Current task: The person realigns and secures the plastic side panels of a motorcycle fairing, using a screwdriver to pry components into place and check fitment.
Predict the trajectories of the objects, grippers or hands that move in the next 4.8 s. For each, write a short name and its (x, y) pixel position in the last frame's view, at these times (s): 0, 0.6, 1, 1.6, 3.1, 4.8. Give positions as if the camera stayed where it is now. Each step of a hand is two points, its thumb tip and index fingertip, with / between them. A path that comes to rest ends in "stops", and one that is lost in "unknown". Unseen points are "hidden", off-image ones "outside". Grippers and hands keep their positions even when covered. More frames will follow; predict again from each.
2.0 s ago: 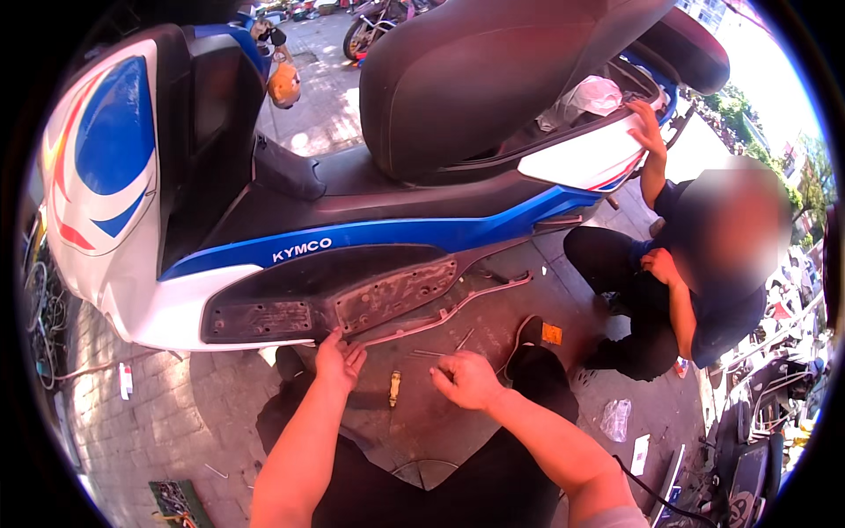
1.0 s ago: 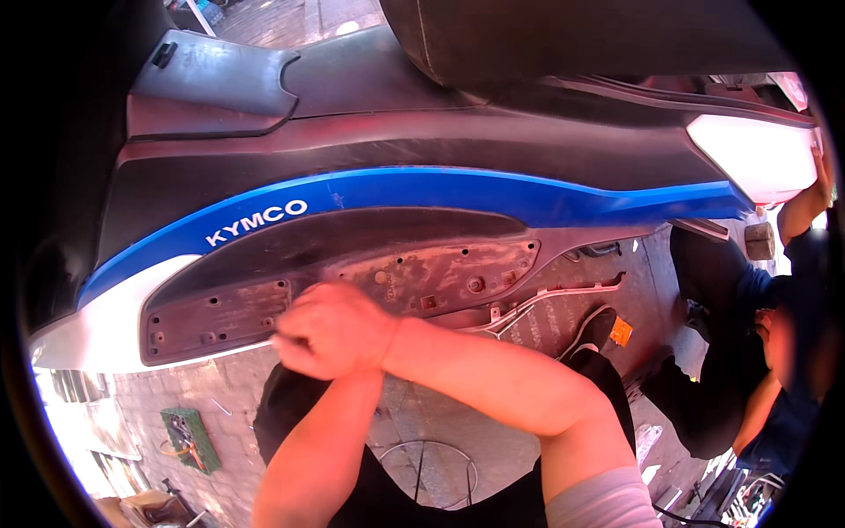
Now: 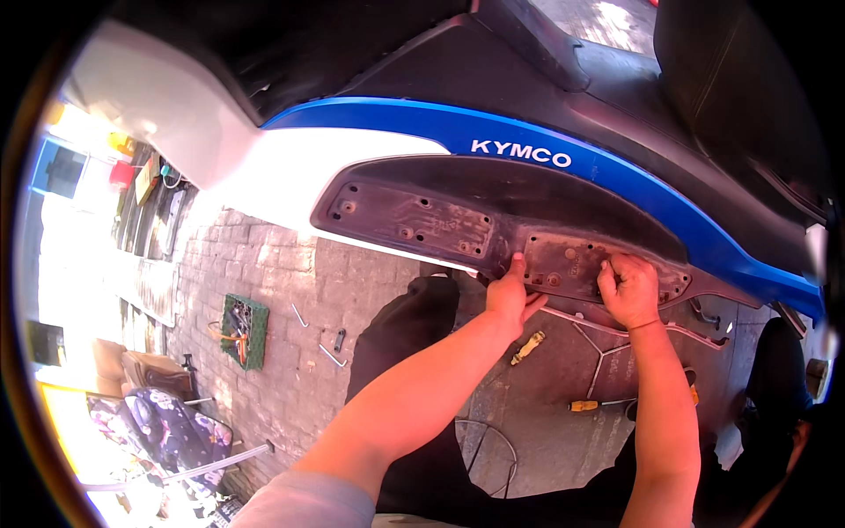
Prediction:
dark plastic footboard panel: (535, 240) (544, 231) (545, 226) (492, 240) (450, 273) (455, 327)
left hand: (514, 249)/(521, 269) (418, 242)/(454, 259) (382, 239)/(421, 228) (282, 269)/(319, 233) (337, 264)/(339, 243) (336, 264)/(336, 240)
right hand: (605, 265)/(615, 276) (597, 265)/(603, 261) (602, 255)/(608, 248) (592, 267)/(597, 264) (468, 295)/(493, 245) (488, 305)/(496, 268)

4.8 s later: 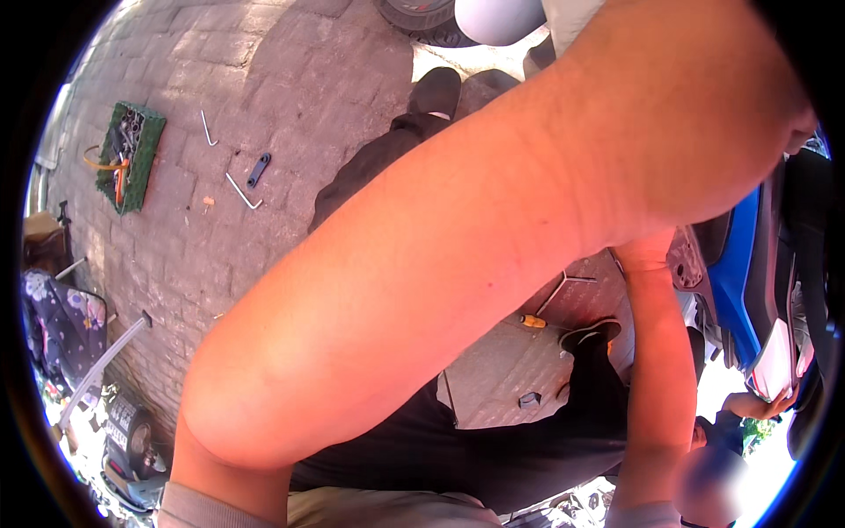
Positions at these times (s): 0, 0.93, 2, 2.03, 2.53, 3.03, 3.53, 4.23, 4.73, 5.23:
dark plastic footboard panel: (684, 251) (756, 170) (728, 161) (719, 156) (702, 155) (716, 177) (740, 264) (722, 248) stops
right hand: (590, 193)/(641, 163) (629, 157)/(679, 108) unknown

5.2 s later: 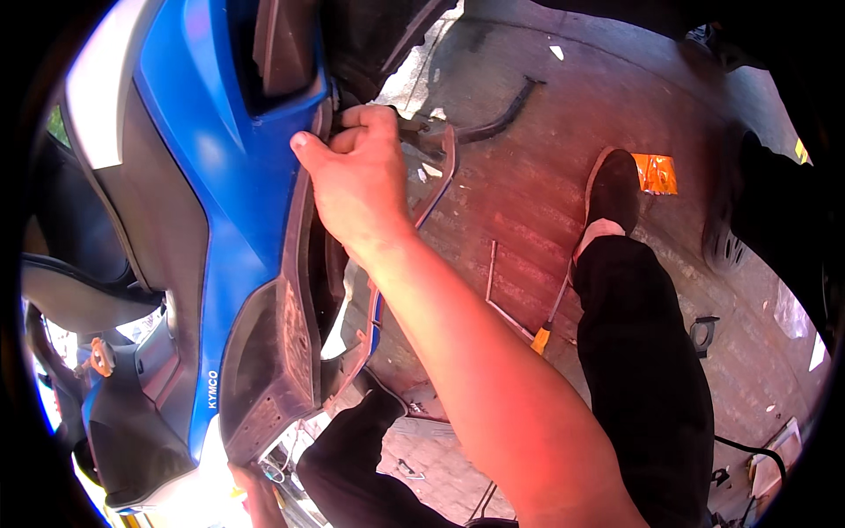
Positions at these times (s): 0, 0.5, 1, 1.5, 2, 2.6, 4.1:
dark plastic footboard panel: (281, 354) (278, 357) (283, 362) (271, 391) (332, 355) (312, 286) (277, 292)
left hand: (226, 460)/(233, 452) (229, 468)/(243, 470) (269, 236)/(260, 184) (321, 294)/(283, 256) (320, 303)/(294, 258) (327, 299)/(285, 259) (325, 303)/(292, 292)
right hand: (298, 140)/(345, 122) (296, 144)/(308, 128) (332, 128)/(318, 121) (323, 171)/(307, 149) (320, 198)/(319, 202) (346, 287)/(340, 262) (293, 279)/(286, 271)

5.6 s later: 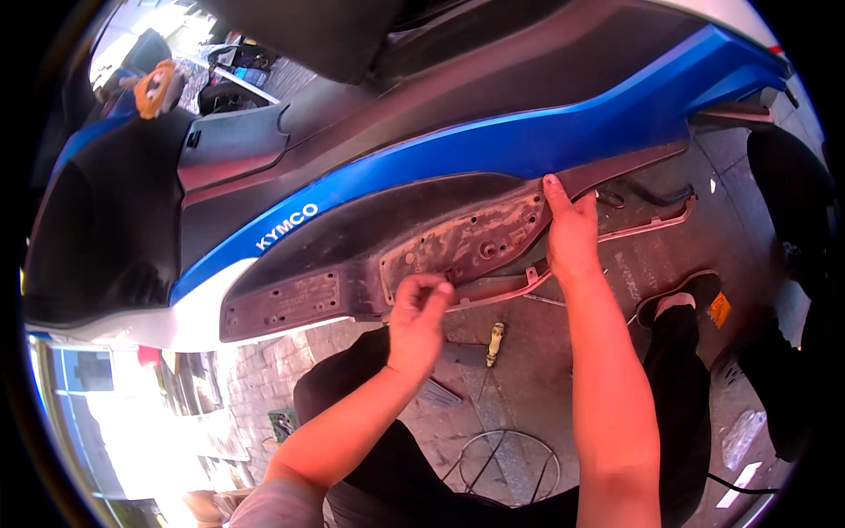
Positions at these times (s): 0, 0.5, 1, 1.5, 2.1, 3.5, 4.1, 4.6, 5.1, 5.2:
dark plastic footboard panel: (385, 257) (370, 277) (386, 264) (385, 269) (383, 268) (417, 252) (381, 276) (392, 264) (381, 264) (392, 263)
left hand: (441, 290)/(440, 282) (353, 290)/(387, 295) (369, 277)/(400, 290) (371, 284)/(392, 287) (381, 286)/(415, 289) (396, 276)/(415, 267) (379, 293)/(412, 290) (390, 286)/(418, 288) (390, 293)/(408, 272) (397, 286)/(426, 275)
right hand: (551, 177)/(561, 165) (562, 185)/(559, 183) (574, 180)/(571, 179) (571, 178)/(566, 177) (534, 205)/(537, 205) (543, 194)/(526, 197) (521, 209)/(519, 212) (356, 304)/(381, 309) (349, 299)/(361, 304) (394, 252)/(412, 262)

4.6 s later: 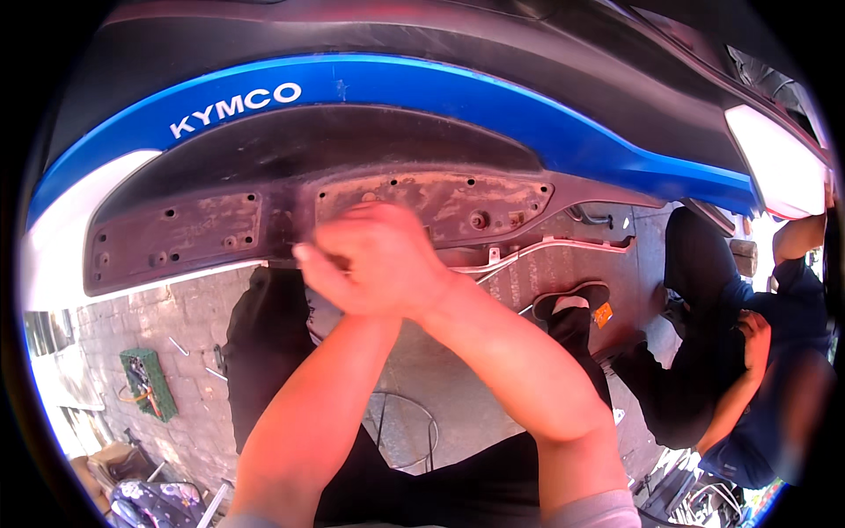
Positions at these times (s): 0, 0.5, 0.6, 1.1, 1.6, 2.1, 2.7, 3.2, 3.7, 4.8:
dark plastic footboard panel: (327, 187) (316, 185) (324, 186) (323, 183) (307, 203) (297, 198) (308, 215) (312, 214) (237, 286) (131, 384)
left hand: (324, 220)/(349, 228) (319, 230)/(351, 206) (327, 222)/(362, 212) (327, 227)/(359, 227) (317, 234)/(330, 251) (314, 236)/(328, 252) (323, 262)/(332, 280) (320, 252)/(334, 268) (231, 332)/(262, 319) (115, 375)/(115, 343)
right hand: (308, 251)/(349, 265) (298, 240)/(315, 251) (393, 180)/(411, 202) (342, 235)/(345, 236) (272, 316)/(280, 316) (394, 194)/(411, 207) (442, 195)/(464, 206) (510, 412)/(527, 434) (450, 444)/(464, 440) (298, 432)/(305, 425)

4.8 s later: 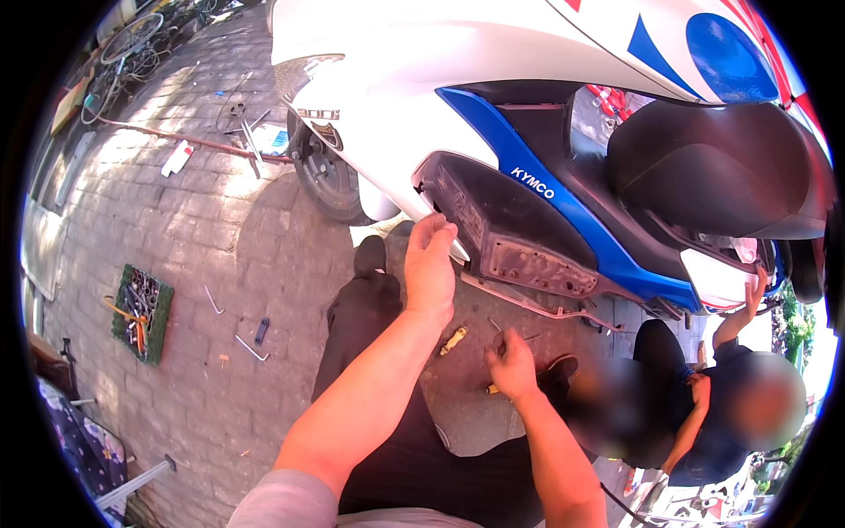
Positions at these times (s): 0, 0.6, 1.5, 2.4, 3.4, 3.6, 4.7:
dark plastic footboard panel: (502, 240) (488, 227) (478, 214) (482, 222) (513, 235) (515, 234) (523, 240)
left hand: (450, 228)/(443, 213) (467, 244)/(449, 226) (480, 257)/(457, 220) (477, 251)/(452, 217) (498, 243)/(496, 232) (500, 238)/(496, 235) (493, 218)/(487, 223)
right hand: (487, 353)/(501, 345) (458, 259)/(464, 243) (468, 242)/(475, 218) (474, 233)/(479, 210) (483, 270)/(495, 253) (488, 293)/(502, 268) (538, 274)/(533, 276)

